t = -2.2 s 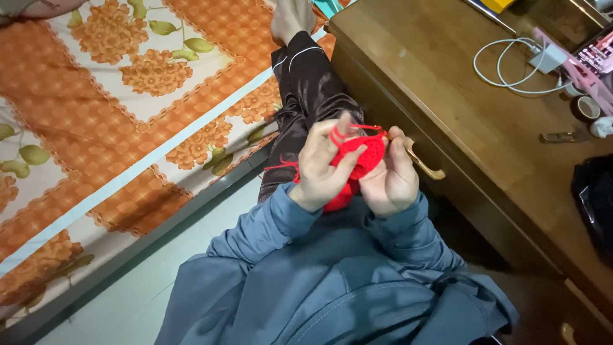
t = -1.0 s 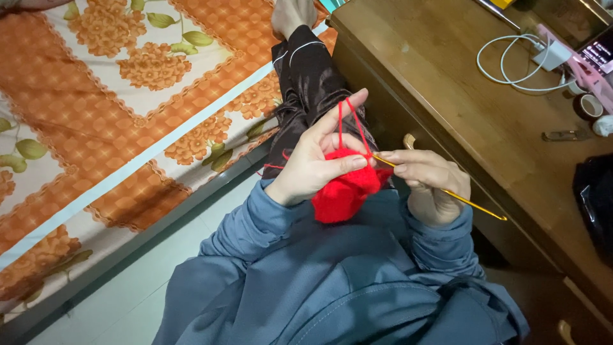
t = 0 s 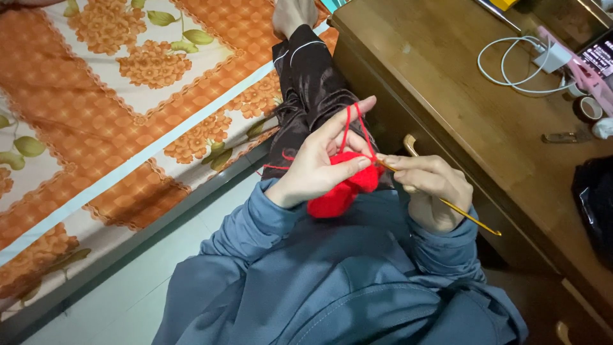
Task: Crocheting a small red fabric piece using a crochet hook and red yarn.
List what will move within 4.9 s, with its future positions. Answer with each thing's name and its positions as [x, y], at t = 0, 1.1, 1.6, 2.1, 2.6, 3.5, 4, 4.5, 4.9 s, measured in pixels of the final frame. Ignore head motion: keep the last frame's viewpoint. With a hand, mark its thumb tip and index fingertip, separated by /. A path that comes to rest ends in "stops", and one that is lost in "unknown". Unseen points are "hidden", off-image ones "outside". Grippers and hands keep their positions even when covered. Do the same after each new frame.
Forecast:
red crocheted piece with yarn: [347, 186] [351, 181] [351, 183] [352, 183] [357, 185] [363, 176] [366, 174] [352, 184] [348, 186]
gold crochet hook: [436, 196] [432, 151] [432, 148] [445, 156] [406, 201] [436, 164] [408, 143] [431, 172] [448, 176]
left hand: [372, 165]/[367, 99] [381, 166]/[376, 106] [370, 164]/[368, 109] [368, 163]/[364, 109] [372, 157]/[355, 106] [376, 154]/[371, 115] [388, 157]/[390, 151] [376, 162]/[369, 115] [373, 166]/[378, 119]
right hand: [402, 170]/[389, 172] [416, 149]/[406, 150] [424, 144]/[413, 147] [427, 152]/[416, 154] [371, 162]/[381, 171] [423, 160]/[416, 153] [410, 142]/[406, 128] [405, 165]/[405, 158] [420, 167]/[412, 159]

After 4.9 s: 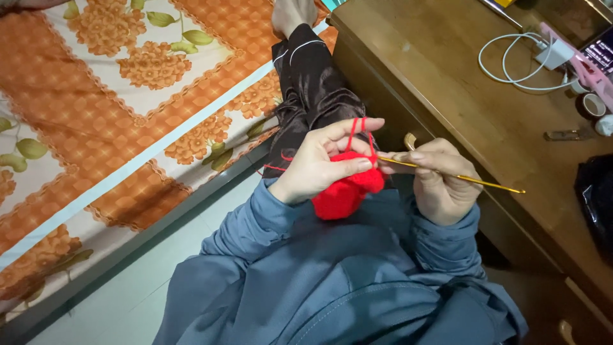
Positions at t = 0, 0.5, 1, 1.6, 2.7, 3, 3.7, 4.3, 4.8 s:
red crocheted piece with yarn: [348, 186] [354, 179] [355, 182] [355, 180] [362, 178] stops
gold crochet hook: [448, 174] [435, 154] [437, 150] [444, 152] [439, 191] [450, 172] [434, 172] [434, 159] [439, 158]
left hand: [373, 165]/[377, 118] [384, 168]/[388, 126] [375, 162]/[382, 129] [369, 159]/[374, 125] [369, 149]/[372, 122] [371, 152]/[377, 127] [373, 153]/[386, 127] [372, 153]/[380, 136] [382, 159]/[352, 94]
right hand: [419, 166]/[412, 157] [418, 153]/[412, 152] [424, 147]/[421, 140] [433, 147]/[426, 144] [416, 179]/[409, 173] [442, 164]/[428, 163] [413, 164]/[411, 160] [418, 153]/[416, 149] [426, 152]/[422, 148]

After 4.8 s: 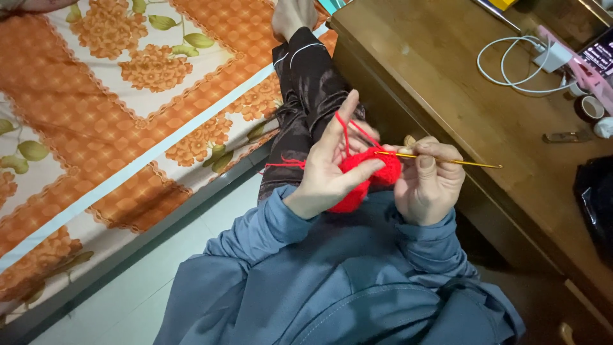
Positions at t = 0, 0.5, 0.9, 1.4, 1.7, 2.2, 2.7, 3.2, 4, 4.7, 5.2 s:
red crocheted piece with yarn: [362, 178] [380, 157] [366, 169] [354, 180] [350, 185] [357, 185] [360, 187] [363, 182] [363, 179] [352, 178] [356, 181]
gold crochet hook: [438, 160] [424, 144] [411, 139] [434, 166] [443, 171] [428, 167] [429, 170] [433, 171] [434, 165] [441, 159] [452, 164]
left hand: [381, 161]/[352, 96] [390, 167]/[390, 158] [366, 144]/[333, 100] [380, 160]/[361, 98] [379, 166]/[362, 96] [386, 167]/[366, 96] [388, 171]/[361, 97] [366, 148]/[346, 99] [362, 150]/[337, 103] [228, 123]/[235, 101] [346, 157]/[359, 113]
right hand: [425, 154]/[421, 151] [421, 141]/[420, 128] [419, 142]/[416, 129] [414, 161]/[414, 154] [424, 163]/[417, 159] [416, 165]/[410, 160] [414, 167]/[410, 160] [422, 165]/[417, 158] [426, 159]/[421, 155] [426, 154]/[421, 149] [441, 159]/[437, 152]

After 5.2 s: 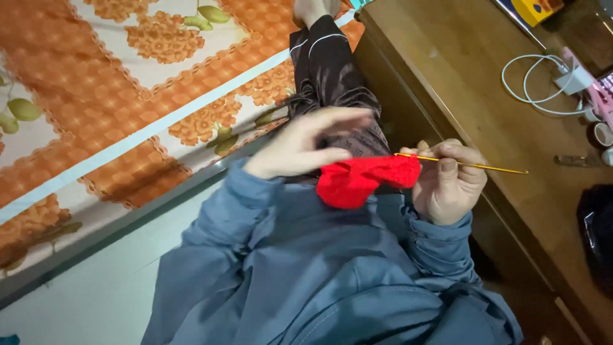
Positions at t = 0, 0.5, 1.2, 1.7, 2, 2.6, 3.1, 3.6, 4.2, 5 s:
red crocheted piece with yarn: [362, 179] [363, 178] [358, 188] [353, 189] [355, 184] [364, 179] [362, 179] [365, 175] [359, 180] [349, 188]
gold crochet hook: [461, 164] [450, 155] [427, 167] [423, 164] [429, 167] [429, 173] [427, 165] [402, 138] [429, 166] [457, 174]
left hand: [354, 155]/[369, 110] [353, 145]/[358, 109] [372, 172]/[386, 135] [356, 176]/[332, 184] [340, 176]/[360, 160] [375, 158]/[372, 123] [369, 150]/[366, 106] [374, 160]/[387, 154] [378, 160]/[359, 95] [372, 181]/[384, 122]
right hand: [450, 158]/[445, 151] [436, 152]/[431, 143] [399, 165]/[394, 155] [408, 161]/[401, 154] [405, 163]/[398, 156] [412, 166]/[406, 160] [419, 163]/[415, 153] [411, 143]/[414, 126] [413, 161]/[417, 152] [444, 175]/[422, 172]

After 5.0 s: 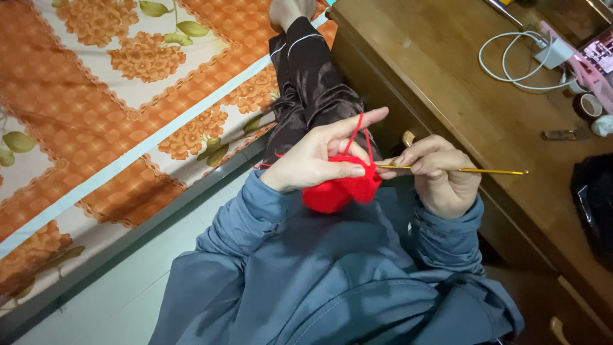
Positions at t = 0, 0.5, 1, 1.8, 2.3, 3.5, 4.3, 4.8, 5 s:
red crocheted piece with yarn: [343, 185] [347, 178] [368, 176] [352, 183] [353, 183] [359, 173] [360, 182] [363, 178] [372, 168]
gold crochet hook: [450, 170] [428, 142] [432, 150] [428, 151] [435, 154] [430, 195] [424, 206] [443, 175] [429, 163]
left hand: [366, 177]/[378, 119] [377, 164]/[389, 102] [389, 168]/[391, 101] [369, 167]/[369, 113] [368, 162]/[368, 110] [365, 154]/[355, 105] [373, 158]/[368, 110] [374, 157]/[371, 117] [379, 157]/[382, 127]
right hand: [437, 170]/[416, 168] [436, 138]/[419, 141] [442, 148]/[423, 142] [418, 148]/[421, 147] [427, 150]/[427, 146] [399, 174]/[396, 176] [390, 188]/[395, 186] [430, 170]/[425, 165] [418, 159]/[417, 150]

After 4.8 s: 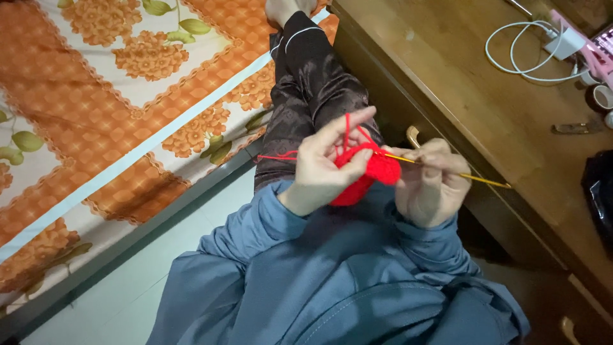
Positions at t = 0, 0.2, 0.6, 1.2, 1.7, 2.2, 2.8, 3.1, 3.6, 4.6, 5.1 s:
red crocheted piece with yarn: [362, 174] [370, 165] [374, 166] [353, 175] [349, 178] [367, 168] [357, 170] [356, 170] [361, 167] [360, 171] [369, 165]
gold crochet hook: [444, 171] [431, 159] [405, 136] [448, 164] [452, 146] [437, 145] [431, 139] [443, 144] [449, 173] [446, 184] [437, 164]
left hand: [374, 153]/[370, 112] [378, 153]/[380, 123] [376, 151]/[385, 134] [379, 156]/[376, 105] [373, 161]/[388, 124] [393, 156]/[395, 109] [369, 147]/[379, 114] [369, 150]/[377, 114] [370, 149]/[373, 111] [369, 140]/[372, 115] [376, 148]/[377, 120]
right hand: [431, 166]/[426, 161] [420, 155]/[418, 146] [415, 140]/[415, 126] [435, 158]/[425, 150] [454, 142]/[437, 144] [428, 141]/[426, 134] [435, 134]/[428, 126] [441, 138]/[433, 128] [429, 160]/[420, 153] [437, 179]/[424, 171] [431, 158]/[424, 149]

